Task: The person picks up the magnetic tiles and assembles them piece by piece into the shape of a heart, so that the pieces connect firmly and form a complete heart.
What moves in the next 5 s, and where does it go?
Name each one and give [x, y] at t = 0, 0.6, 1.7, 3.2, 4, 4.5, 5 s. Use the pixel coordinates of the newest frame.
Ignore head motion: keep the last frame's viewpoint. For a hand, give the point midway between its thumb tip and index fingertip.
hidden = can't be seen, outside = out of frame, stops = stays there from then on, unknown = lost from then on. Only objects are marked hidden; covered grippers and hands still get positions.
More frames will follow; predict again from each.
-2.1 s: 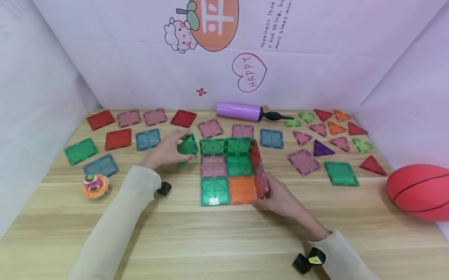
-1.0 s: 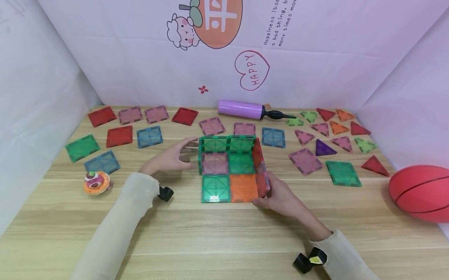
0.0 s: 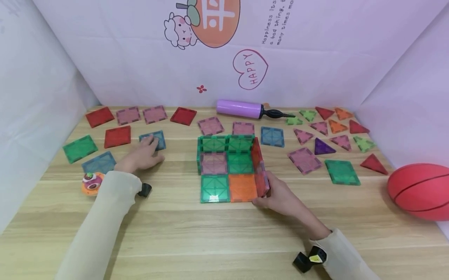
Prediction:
multicolored magnetic tile box: [232, 168] [232, 168] [232, 168] [230, 169] [235, 174] [242, 173] [241, 173]
green square magnetic tile: [199, 155] [199, 155] [199, 155] [199, 151] [235, 144] [247, 146] [247, 146]
blue square magnetic tile: [153, 141] [161, 147] [192, 180] [197, 179] [211, 149] [221, 147] [221, 146]
left hand: [165, 147] [171, 146] [198, 178] [203, 175] [204, 157] [207, 145] [218, 122]
right hand: [259, 188] [259, 188] [259, 188] [260, 135] [270, 175] stops

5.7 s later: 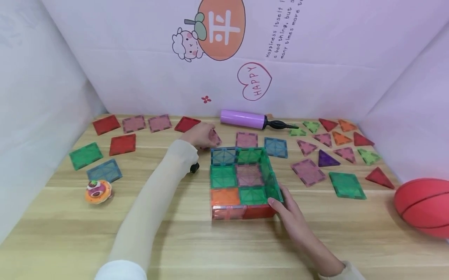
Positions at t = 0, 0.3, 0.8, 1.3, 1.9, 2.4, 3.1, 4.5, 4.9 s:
pink square magnetic tile: [213, 138] [204, 138] [203, 158] [210, 166] stops
red square magnetic tile: [187, 124] [187, 124] [187, 124] [187, 124] [187, 124] [187, 125] [186, 140] [189, 166] [194, 170]
left hand: [221, 136] [213, 134] [210, 152] [216, 161] [216, 161] [199, 135] [195, 152] [189, 169] [196, 168]
right hand: [275, 188] [276, 187] [275, 186] [275, 187] [273, 188] [274, 188] [276, 179] [268, 148] [268, 148]

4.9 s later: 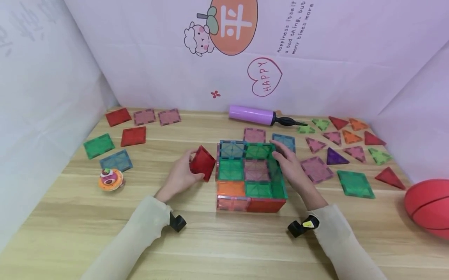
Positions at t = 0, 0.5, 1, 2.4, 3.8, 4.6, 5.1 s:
multicolored magnetic tile box: [250, 177] [250, 177] [250, 177] [250, 177] [239, 174] stops
pink square magnetic tile: [218, 160] [218, 160] [218, 160] [218, 160] [210, 156] stops
red square magnetic tile: [203, 163] [216, 161] [213, 162] [211, 182] [206, 181] stops
blue square magnetic tile: [284, 142] [284, 142] [284, 142] [284, 142] [282, 143] [280, 145] [266, 136]
left hand: [204, 162] [223, 159] [223, 161] [220, 170] [213, 165] stops
right hand: [276, 145] [276, 145] [276, 144] [276, 144] [279, 136] [285, 144] [269, 137]

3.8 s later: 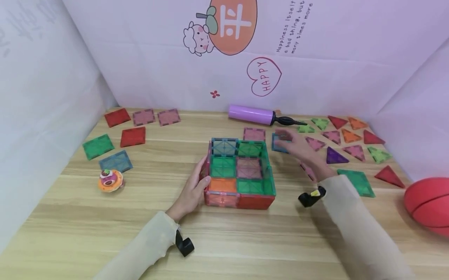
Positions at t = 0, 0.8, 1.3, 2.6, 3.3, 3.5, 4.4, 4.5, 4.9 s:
blue square magnetic tile: [282, 142] [280, 145] [266, 136] [252, 151] stops
red square magnetic tile: [133, 137] [133, 137] [133, 137] [133, 137] [133, 137] [134, 135] [167, 146] [169, 147] [182, 155]
left hand: [213, 165] [213, 164] [213, 165] [213, 164] [168, 136] [163, 135] [175, 146] [176, 147] [188, 156]
right hand: [279, 136] [284, 143] [269, 137] [259, 148] stops

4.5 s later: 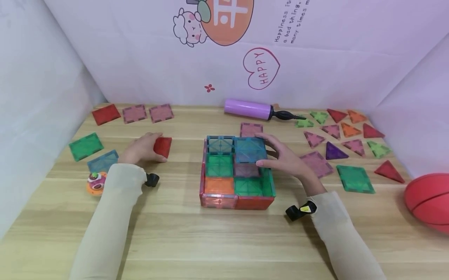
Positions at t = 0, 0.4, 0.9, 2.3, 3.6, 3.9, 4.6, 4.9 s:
red square magnetic tile: [161, 147] [175, 155] [183, 152] [223, 150] [219, 148] stops
left hand: [169, 145] [182, 155] [191, 149] [232, 149] [113, 135] [98, 151] [107, 159] [110, 159]

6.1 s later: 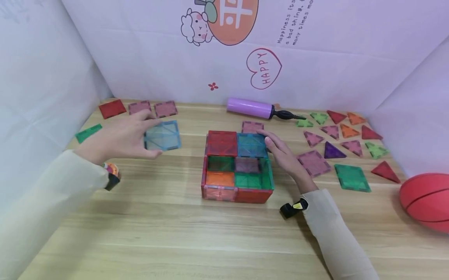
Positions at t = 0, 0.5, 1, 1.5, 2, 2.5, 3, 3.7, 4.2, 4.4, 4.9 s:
blue square magnetic tile: [162, 136] [237, 163] [256, 173] stops
green square magnetic tile: [89, 135] [89, 135] [89, 135] [89, 135] [89, 135] [89, 135] [89, 135] [89, 135] [89, 135] [101, 132] [104, 134]
left hand: [167, 137] [238, 162] [261, 177] [259, 180] [257, 185] [256, 186] [253, 187] [158, 137] [101, 128] [99, 134] [103, 138]

